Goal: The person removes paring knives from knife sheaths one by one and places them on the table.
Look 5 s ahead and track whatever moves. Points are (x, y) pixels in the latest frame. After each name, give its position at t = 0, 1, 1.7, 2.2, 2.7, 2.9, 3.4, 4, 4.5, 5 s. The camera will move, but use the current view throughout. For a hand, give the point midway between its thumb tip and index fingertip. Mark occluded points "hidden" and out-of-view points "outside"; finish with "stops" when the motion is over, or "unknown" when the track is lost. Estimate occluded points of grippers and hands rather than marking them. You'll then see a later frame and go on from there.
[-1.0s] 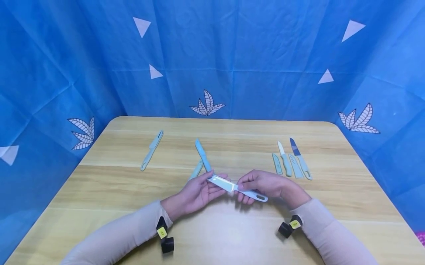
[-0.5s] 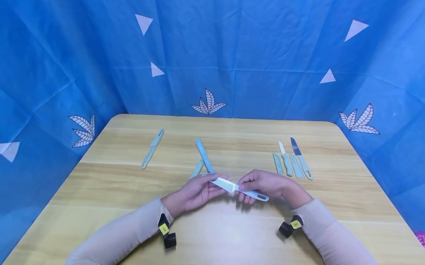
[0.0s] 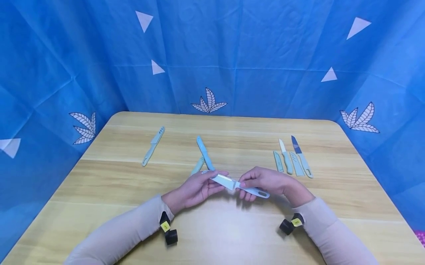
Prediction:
steel paring knife with pale blue slotted handle: (241, 187) (243, 186) (245, 185) (246, 184) (248, 183) (249, 183) (251, 183) (253, 182) (256, 181) (262, 182)
wide pale blue knife sheath: (220, 180) (219, 178) (219, 177) (218, 176) (217, 175) (217, 175) (216, 174) (215, 172) (213, 170) (213, 169)
left hand: (219, 173) (217, 172) (216, 171) (215, 169) (215, 168) (214, 168) (213, 167) (211, 165) (210, 163) (210, 161)
right hand: (237, 190) (238, 189) (241, 189) (243, 188) (245, 188) (247, 188) (249, 187) (252, 186) (256, 185) (263, 187)

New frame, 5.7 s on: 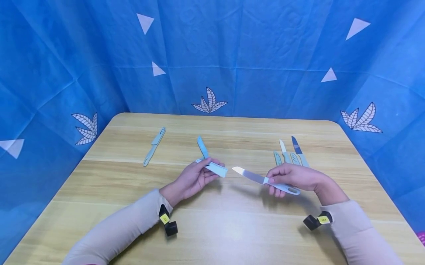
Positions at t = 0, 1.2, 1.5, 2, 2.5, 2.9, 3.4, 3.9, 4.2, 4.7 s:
steel paring knife with pale blue slotted handle: (266, 180) (267, 167) (268, 165) (269, 158) (270, 155) (271, 152) stops
wide pale blue knife sheath: (213, 167) (219, 161) (221, 159) (226, 154) (232, 150) (239, 148) (246, 149) (253, 149) (256, 150) (258, 152)
left hand: (211, 160) (216, 157) (218, 154) (224, 150) (232, 146) (238, 144) (246, 146) (254, 148) (256, 149) (256, 151)
right hand: (267, 185) (268, 171) (267, 169) (266, 163) (266, 158) (268, 154) stops

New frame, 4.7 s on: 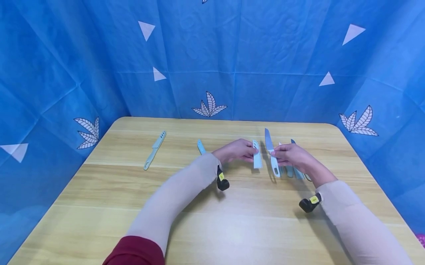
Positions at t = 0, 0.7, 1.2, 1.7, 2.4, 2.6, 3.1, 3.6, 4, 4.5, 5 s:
wide pale blue knife sheath: (257, 155) (260, 158) (261, 160) (262, 161) stops
left hand: (256, 154) (259, 156) (259, 159) (259, 161) (258, 163) (257, 164) (256, 164) (256, 162) (257, 159) (253, 159) (246, 156)

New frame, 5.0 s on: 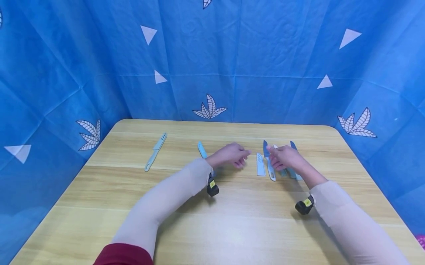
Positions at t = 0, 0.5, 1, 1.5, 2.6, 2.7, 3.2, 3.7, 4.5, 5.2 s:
white-bladed paring knife with blue handle: (206, 158) (206, 158) (206, 158) (206, 158) (206, 158) (206, 160) (206, 160) (208, 161) (220, 160) (224, 159)
narrow blue knife sheath: (202, 149) (202, 149) (202, 149) (202, 149) (202, 149) (202, 151) (203, 153) (204, 154) (210, 155) (214, 155)
left hand: (246, 157) (238, 154) (227, 151) (212, 146) (199, 150) (200, 150) (201, 153) (203, 155) (205, 153) (209, 155)
right hand: (267, 154) (259, 155) (245, 159) (235, 163) (214, 167) (212, 167) (206, 168) (209, 169) (223, 161) (224, 160)

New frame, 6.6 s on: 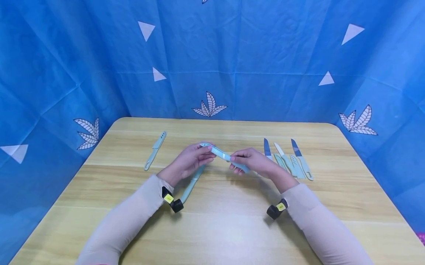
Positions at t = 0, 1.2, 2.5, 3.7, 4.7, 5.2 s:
white-bladed paring knife with blue handle: (228, 158) (227, 170) (230, 175) (231, 174) (234, 175) (235, 175)
narrow blue knife sheath: (216, 151) (214, 161) (217, 168) (215, 165) stops
left hand: (210, 148) (209, 155) (210, 161) (208, 159) (206, 158) (205, 157)
right hand: (227, 161) (225, 174) (227, 179) (229, 178) (232, 179) (234, 179)

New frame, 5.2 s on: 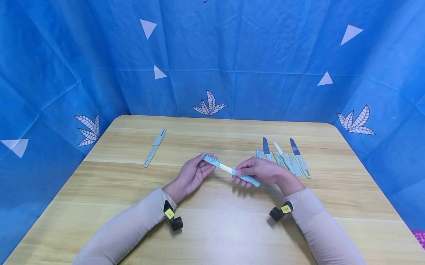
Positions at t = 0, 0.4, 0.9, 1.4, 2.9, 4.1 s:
white-bladed paring knife with blue handle: (234, 172) (236, 172) (237, 171) (239, 170) (245, 164) (252, 150)
narrow blue knife sheath: (212, 161) (211, 160) (210, 159) (209, 158) (210, 157) (220, 152)
left hand: (204, 154) (203, 154) (202, 153) (201, 152) (204, 150) (216, 146)
right hand: (233, 176) (234, 176) (236, 175) (238, 174) (243, 167) (249, 152)

